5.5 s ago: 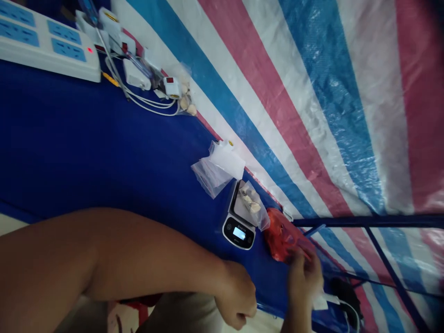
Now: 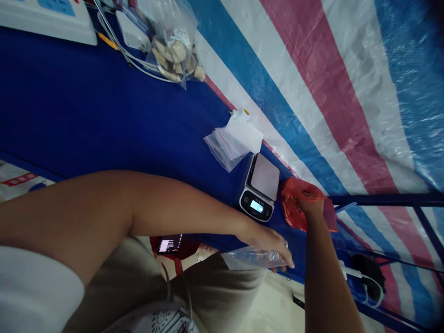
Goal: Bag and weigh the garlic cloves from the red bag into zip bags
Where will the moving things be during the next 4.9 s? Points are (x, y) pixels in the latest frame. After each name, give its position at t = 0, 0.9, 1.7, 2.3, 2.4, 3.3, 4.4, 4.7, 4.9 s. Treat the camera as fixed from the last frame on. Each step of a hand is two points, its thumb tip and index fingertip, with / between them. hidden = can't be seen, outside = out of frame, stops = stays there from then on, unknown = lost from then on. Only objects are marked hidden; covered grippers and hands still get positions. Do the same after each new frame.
handful of garlic cloves: hidden hidden (313, 231) (310, 227) (307, 227) (304, 229) (256, 254) stops
left hand: (297, 283)/(288, 266) (298, 268)/(289, 259) (303, 272)/(300, 253) (307, 269)/(301, 258) (308, 264)/(301, 256) (305, 264)/(303, 253) (299, 271)/(299, 241) (303, 259)/(300, 249) (298, 257)/(297, 251)

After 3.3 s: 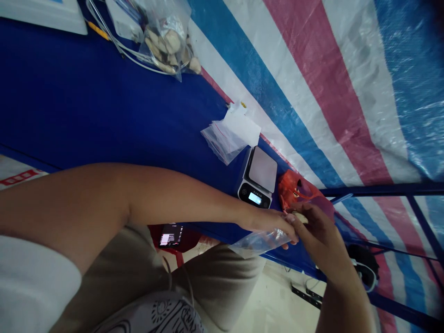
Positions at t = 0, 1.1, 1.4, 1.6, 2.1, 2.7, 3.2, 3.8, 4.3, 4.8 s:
handful of garlic cloves: (300, 218) (255, 244) (253, 244) (252, 245) (251, 245) (251, 245) stops
left hand: (301, 250)/(299, 241) (295, 258)/(296, 230) (299, 246)/(296, 238) (294, 244)/(294, 239) (293, 245)/(292, 235) (293, 246)/(293, 236) (294, 249)/(293, 244) (294, 249)/(296, 247) (294, 254)/(293, 244) (295, 255)/(291, 247)
right hand: (288, 216)/(291, 209) (292, 225)/(284, 229) (287, 237)/(278, 229) (281, 242)/(275, 227) (280, 241)/(273, 229) (277, 239)/(272, 230) (274, 240)/(268, 231) (273, 239)/(266, 232) (309, 204)/(303, 203) unknown

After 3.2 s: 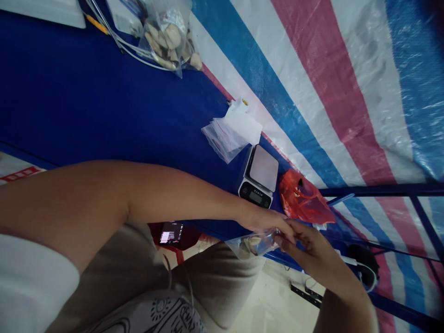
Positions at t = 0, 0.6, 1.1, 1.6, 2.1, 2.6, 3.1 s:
right hand: (274, 239)/(268, 231) (273, 239)/(266, 232) (310, 204)/(304, 202) unknown

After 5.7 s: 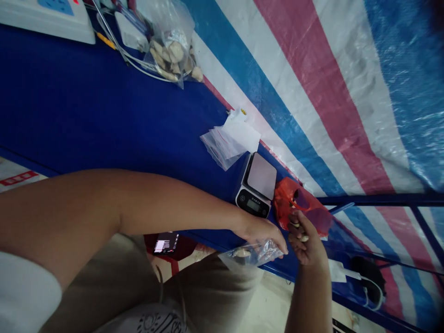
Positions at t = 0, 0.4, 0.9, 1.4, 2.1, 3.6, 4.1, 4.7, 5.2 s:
clear zip bag: (250, 254) (253, 253) (271, 234) (275, 221) (272, 217) (270, 215) (269, 215) (267, 216) (266, 220)
handful of garlic cloves: (241, 254) (245, 252) (263, 239) (270, 229) (266, 226) (264, 224) (263, 224) (260, 222) (259, 223)
handful of garlic cloves: (301, 234) (291, 219) (328, 196) (300, 187) (299, 187) (299, 186) (306, 188) (302, 199) (300, 204)
left hand: (291, 261)/(285, 254) (295, 255)/(287, 247) (311, 227)/(308, 222) (305, 201)/(309, 200) (299, 192)/(304, 194) (299, 193)/(300, 194) (300, 197)/(300, 196) (304, 206)/(295, 201) (308, 213)/(296, 193)
right hand: (297, 210)/(294, 216) (294, 206)/(294, 210) (333, 182)/(324, 183) (297, 175)/(300, 179) (296, 176)/(300, 174) (298, 180)/(296, 173) (315, 180)/(302, 176) (308, 189)/(292, 186) (301, 195)/(292, 194)

